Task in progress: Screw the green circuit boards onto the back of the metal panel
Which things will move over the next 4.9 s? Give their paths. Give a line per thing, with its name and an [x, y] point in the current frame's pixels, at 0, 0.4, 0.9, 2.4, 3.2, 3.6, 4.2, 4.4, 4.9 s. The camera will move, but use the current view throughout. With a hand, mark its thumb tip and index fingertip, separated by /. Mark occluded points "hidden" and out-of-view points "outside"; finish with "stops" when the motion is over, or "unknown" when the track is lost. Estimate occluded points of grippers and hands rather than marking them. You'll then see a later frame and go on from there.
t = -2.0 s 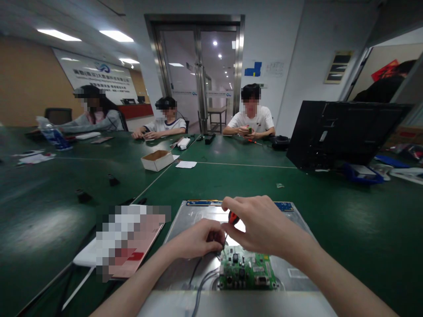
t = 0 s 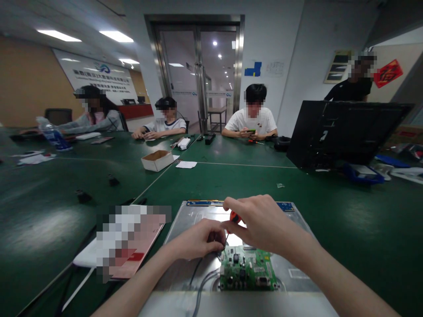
red and black screwdriver: [233, 220] [233, 221] [229, 219] [231, 219] [231, 219] [231, 219] [238, 210] [241, 208] [242, 207]
left hand: [222, 250]/[224, 248] [224, 251]/[223, 249] [223, 250]/[223, 250] [220, 250]/[225, 249] [221, 250]/[223, 249] [222, 251]/[224, 249] [220, 242]/[222, 243] [219, 229]/[223, 228] [219, 231]/[220, 234]
right hand: [228, 223]/[229, 218] [230, 223]/[226, 216] [229, 222]/[225, 216] [223, 222]/[225, 212] [226, 222]/[227, 218] [224, 223]/[226, 213] [230, 213]/[234, 205] [231, 211]/[236, 202] [233, 210]/[238, 203]

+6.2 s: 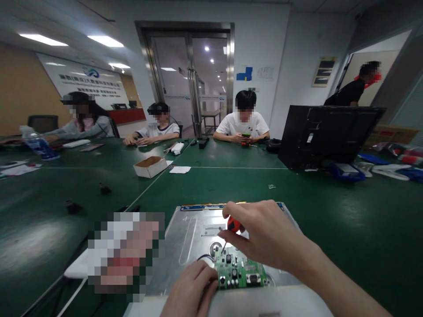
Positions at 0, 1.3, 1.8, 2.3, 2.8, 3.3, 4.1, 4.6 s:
red and black screwdriver: [232, 228] hidden hidden [218, 265] [218, 252] [219, 255] stops

